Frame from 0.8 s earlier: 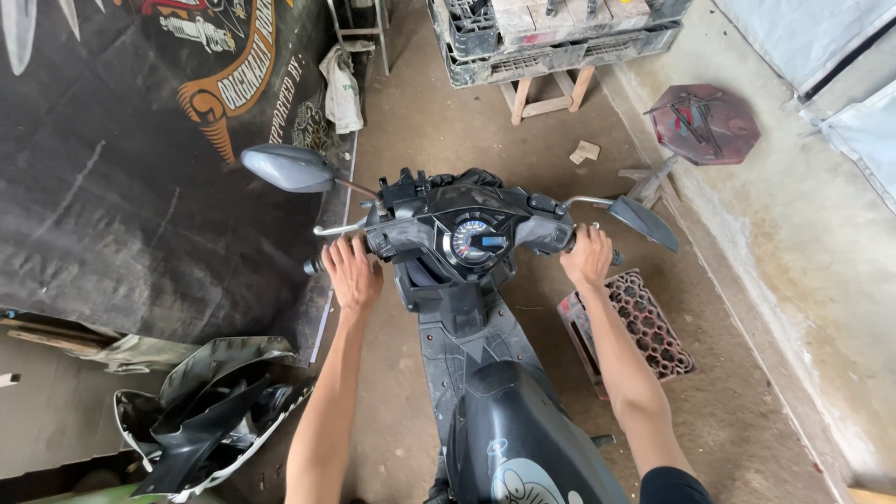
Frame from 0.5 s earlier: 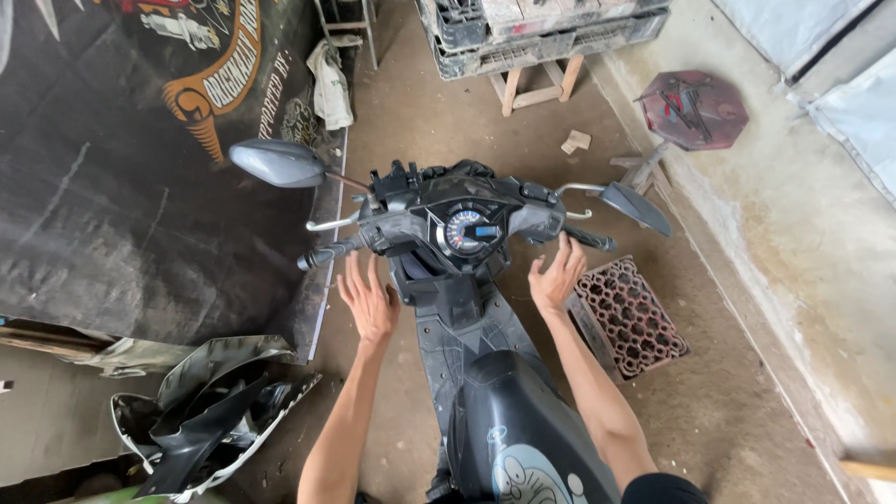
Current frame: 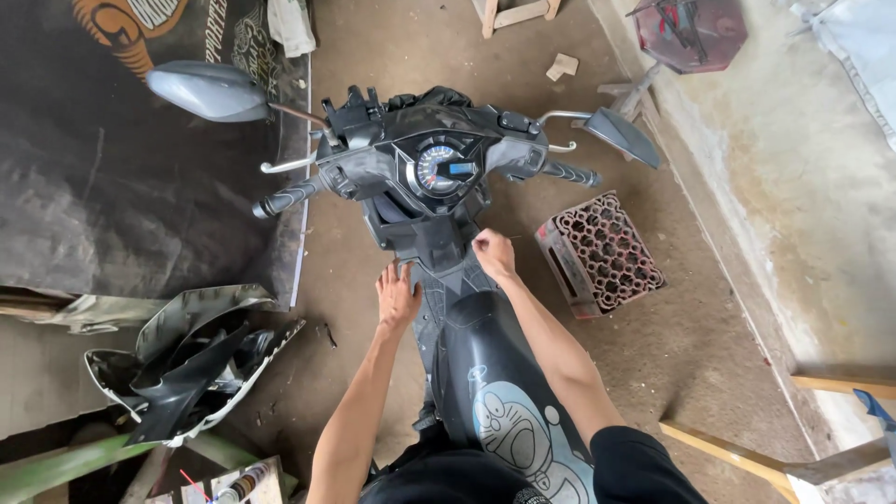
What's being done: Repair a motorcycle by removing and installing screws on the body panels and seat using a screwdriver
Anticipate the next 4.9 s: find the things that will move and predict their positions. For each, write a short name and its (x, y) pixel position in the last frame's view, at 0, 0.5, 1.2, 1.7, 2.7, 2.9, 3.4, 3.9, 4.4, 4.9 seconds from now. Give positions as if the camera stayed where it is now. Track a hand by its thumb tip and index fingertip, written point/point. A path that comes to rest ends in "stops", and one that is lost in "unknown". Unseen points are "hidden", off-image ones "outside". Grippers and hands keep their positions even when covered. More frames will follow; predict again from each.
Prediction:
small ignition key: hidden (470, 197) (472, 198) (467, 216) (416, 436) (404, 498) outside outside hidden hidden
left hand: (420, 287)/(412, 264) (420, 277)/(415, 264) (416, 279)/(411, 269) (416, 281)/(411, 272) (310, 459)/(308, 439) outside/(271, 485) outside outside outside outside
right hand: (474, 245)/(474, 242) (468, 192)/(466, 197) (467, 178)/(469, 187) (465, 212)/(469, 214) (413, 440)/(410, 434) (398, 500)/(395, 495) outside outside outside outside

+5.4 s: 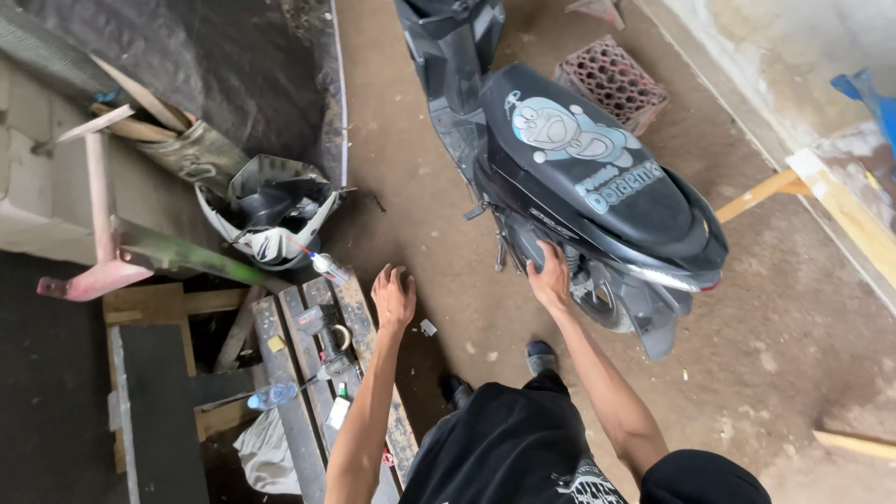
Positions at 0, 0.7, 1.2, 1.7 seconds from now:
left hand: (413, 278)/(405, 269) (448, 202)/(437, 186) (490, 91)/(479, 78) (533, 73)/(539, 52)
right hand: (529, 261)/(536, 240) (557, 218)/(581, 193) (596, 140)/(623, 117) (598, 123)/(627, 108)

